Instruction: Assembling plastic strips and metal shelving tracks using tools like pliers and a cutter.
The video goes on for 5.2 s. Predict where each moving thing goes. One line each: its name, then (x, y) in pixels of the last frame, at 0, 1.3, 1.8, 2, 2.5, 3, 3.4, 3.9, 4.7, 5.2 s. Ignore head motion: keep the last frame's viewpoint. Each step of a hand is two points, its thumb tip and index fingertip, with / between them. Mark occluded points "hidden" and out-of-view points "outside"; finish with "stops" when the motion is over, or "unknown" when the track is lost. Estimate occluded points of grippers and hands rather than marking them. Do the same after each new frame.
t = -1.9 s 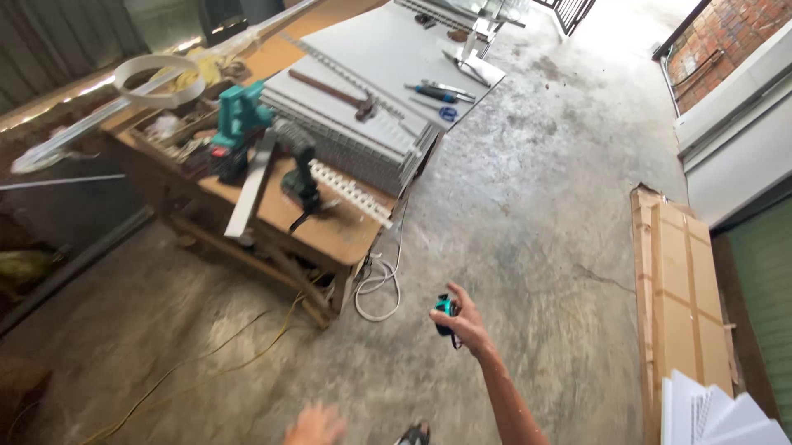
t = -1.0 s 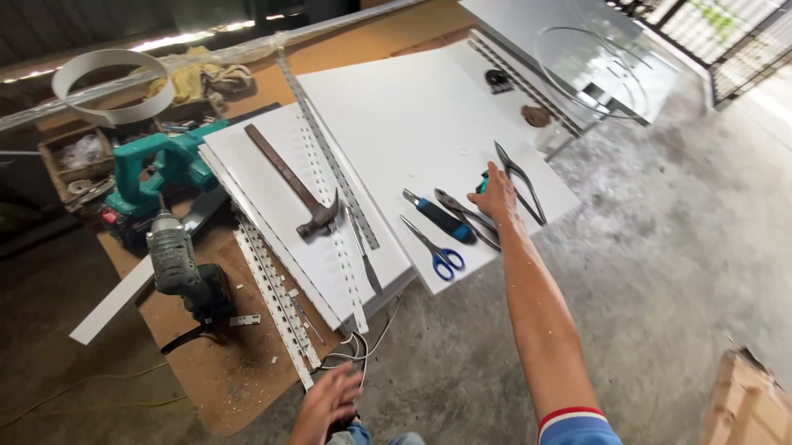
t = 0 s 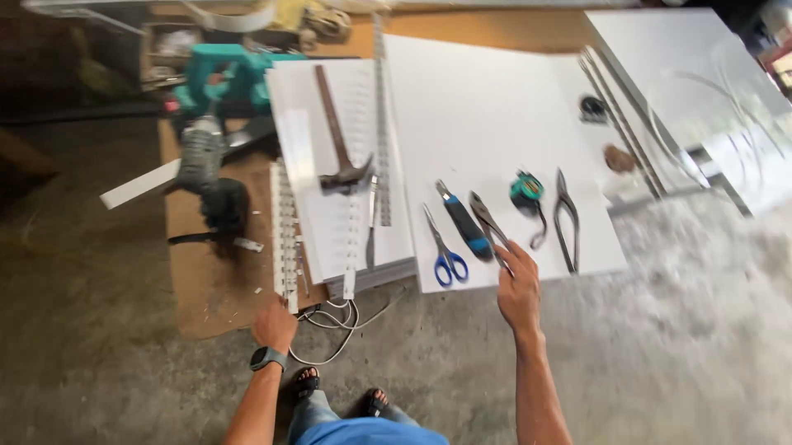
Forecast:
blue-handled scissors: (443, 252) (462, 225) stops
short white strip piece: (247, 245) (244, 285) (462, 342) (482, 338) (468, 308) (470, 302) (468, 300) (466, 300) (465, 301) (457, 301)
left hand: (284, 307)/(281, 301) (240, 288)/(238, 285) (443, 330)/(439, 329) (468, 323)/(461, 331) (442, 308)/(440, 299) (442, 301)/(439, 299) (440, 301)/(438, 300) (443, 302)/(440, 300) (442, 297)/(435, 301) (441, 304)/(442, 298)
right hand: (505, 270)/(498, 246) (476, 235)/(474, 223) (448, 340)/(448, 319) (465, 330)/(458, 318) (453, 300)/(454, 297) (458, 295)/(459, 295) (457, 296)/(457, 296) (456, 296)/(457, 296) (461, 292)/(464, 289) (451, 286)/(444, 287)

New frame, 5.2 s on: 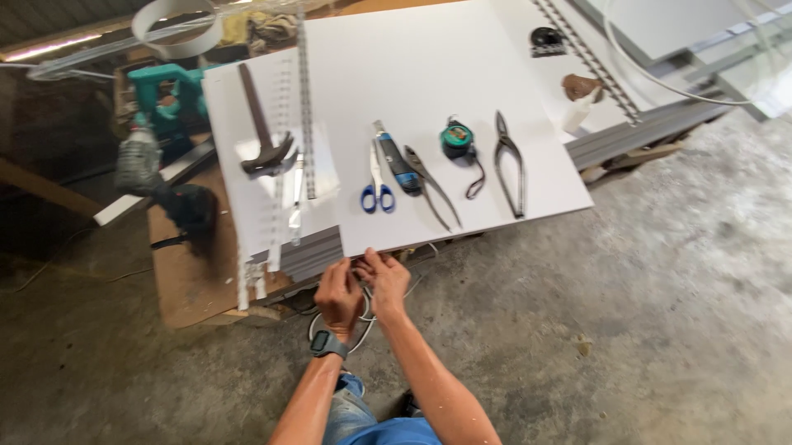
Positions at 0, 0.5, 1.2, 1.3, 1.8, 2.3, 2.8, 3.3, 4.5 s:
short white strip piece: (359, 261) (357, 259) (263, 332) (247, 319) (215, 282) stops
narrow white edging strip: (241, 274) (241, 274) (203, 249) (196, 259) (182, 282) (235, 259) (232, 257) (208, 251) (208, 251)
white notched strip: hidden hidden hidden hidden hidden hidden hidden (249, 222) (273, 284)
long white perforated strip: hidden hidden hidden hidden hidden hidden hidden (257, 243) (288, 287)
left hand: (346, 266)/(346, 260) (296, 316)/(290, 310) (226, 326)/(226, 329) (218, 337)/(214, 334) (192, 367)/(204, 360) (245, 340)/(257, 334) (226, 330)/(245, 327) (259, 288)/(254, 289) (293, 333)/(300, 336)
right hand: (370, 250)/(367, 253) (374, 251)/(370, 252) (280, 329)/(285, 332) (256, 317)/(269, 319) (236, 278)/(244, 281) (309, 284)/(292, 289) (296, 262)/(288, 265) (301, 274)/(278, 290) (261, 319)/(259, 304)

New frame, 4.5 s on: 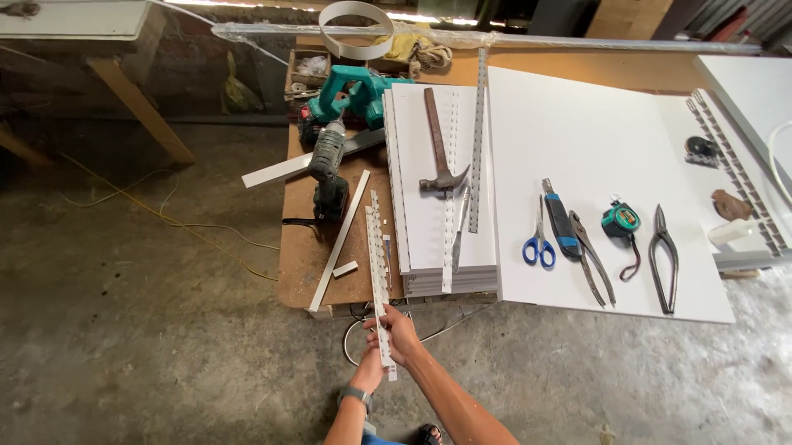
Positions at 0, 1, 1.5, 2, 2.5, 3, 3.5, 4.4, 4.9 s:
white notched strip: (375, 284) hidden hidden (353, 339) (367, 260) (403, 278) stops
long white perforated strip: (382, 290) (401, 345) (389, 353) (434, 369) (509, 393) (434, 354) (393, 319) (385, 300) (387, 299)
right hand: (384, 320)/(377, 304) (468, 406)/(463, 403) (444, 406)/(448, 422) (486, 419)/(480, 413) (469, 392)/(464, 375) (416, 387)/(409, 361) (511, 312)/(505, 299) (523, 303)/(517, 294) (526, 301)/(516, 295)

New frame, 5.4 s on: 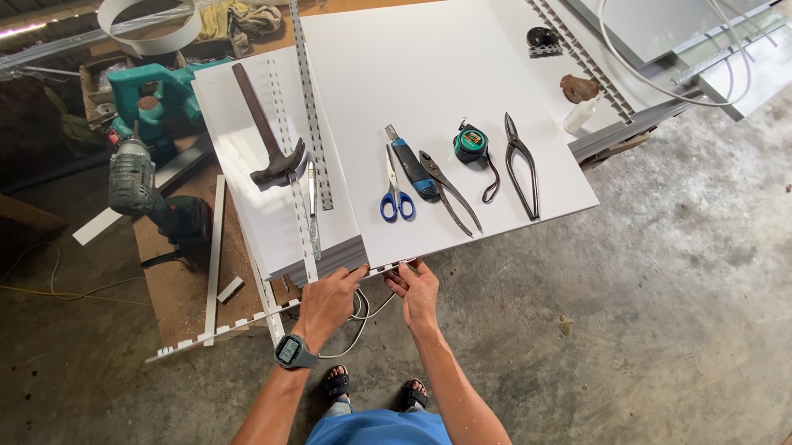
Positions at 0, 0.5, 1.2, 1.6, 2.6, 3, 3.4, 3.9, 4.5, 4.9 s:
metal tin snips: (520, 164) (520, 164) (520, 164) (502, 155) (391, 387) (374, 403) (354, 387) (345, 386) stops
long white perforated strip: (275, 310) (300, 338) (351, 344) (320, 364) outside (169, 426) (153, 401) (158, 396) (167, 403) (169, 413)
left hand: (355, 285)/(366, 266) (368, 302)/(369, 284) (358, 344)/(362, 334) (323, 367)/(323, 352) (339, 353)/(349, 332) (339, 342)/(347, 330) (319, 333)/(323, 331) (311, 333)/(312, 341) (310, 330)/(310, 343) (305, 336)/(306, 349)
right hand: (404, 263)/(400, 256) (407, 273)/(404, 268) (481, 217)/(495, 197) (483, 184)/(508, 170) outside/(386, 419) outside/(359, 424) (371, 438)/(348, 380) (360, 440)/(340, 360) (360, 444)/(349, 352) (359, 444)/(345, 355)

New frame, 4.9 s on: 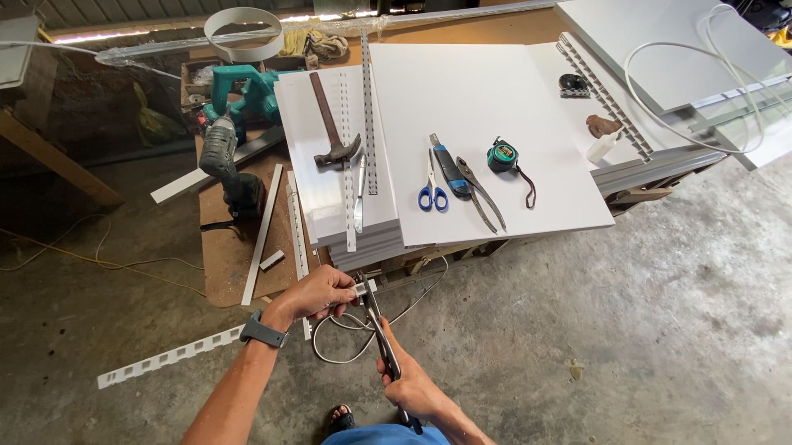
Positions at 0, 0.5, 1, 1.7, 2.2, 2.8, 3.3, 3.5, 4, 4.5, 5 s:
metal tin snips: (384, 342) (374, 347) (376, 353) (368, 353) (368, 350) (364, 346) (404, 347) (432, 336) (553, 227) (554, 184) (551, 179)
long white perforated strip: (235, 334) (226, 342) (226, 343) (215, 347) (218, 348) (215, 347) (291, 357) (296, 368) (364, 345) (324, 360) (328, 288)
left hand: (354, 293)/(353, 305) (346, 297)/(345, 310) (346, 302)/(347, 312) (341, 307)/(342, 317) (340, 304)/(342, 316) (340, 301)/(340, 312) (340, 307)/(353, 295) (343, 316)/(354, 308) (390, 277)/(401, 273) (413, 265)/(412, 256) (422, 254)/(425, 247)
right hand: (391, 394)/(385, 318) (380, 396)/(377, 322) (389, 404)/(377, 326) (375, 403)/(370, 326) (373, 395)/(372, 322) (366, 397)/(365, 324) (408, 392)/(402, 322) (427, 379)/(437, 314) (531, 241)/(572, 221) (533, 198)/(569, 183) (528, 198)/(568, 179)

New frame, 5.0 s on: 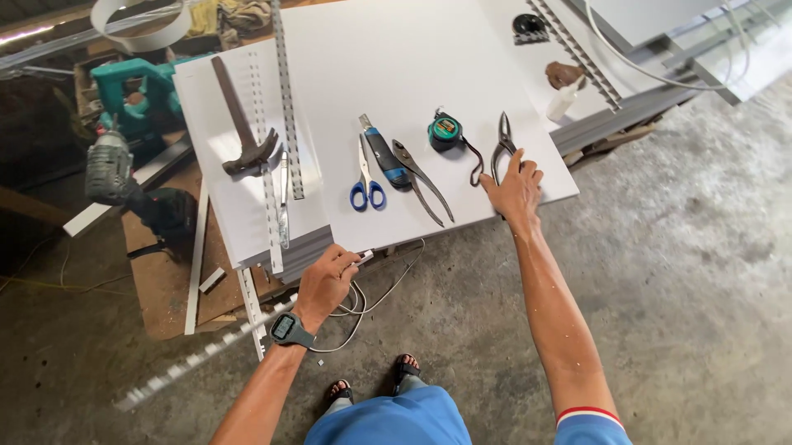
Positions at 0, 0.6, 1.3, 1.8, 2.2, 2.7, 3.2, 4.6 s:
metal slip-joint pliers: (421, 180) (421, 180) (421, 180) (421, 180) (421, 180) (421, 180) (417, 176) (269, 352)
long white perforated strip: (245, 330) (246, 317) (240, 308) (250, 301) (252, 297) (335, 287) (289, 345) (208, 344)
left hand: (356, 269)/(358, 261) (354, 268)/(343, 263) (353, 263)/(351, 249) (346, 272)/(336, 267) (346, 270)/(337, 266) (345, 290)/(340, 285) (301, 296)/(316, 281) (197, 310)/(212, 289)
right hand: (481, 180)/(524, 151) (379, 276)/(376, 270) (365, 258)/(358, 261) (371, 259)/(366, 258) (370, 260)/(365, 259) (380, 278)/(372, 274) (416, 208)/(432, 181) (280, 363)/(278, 389)

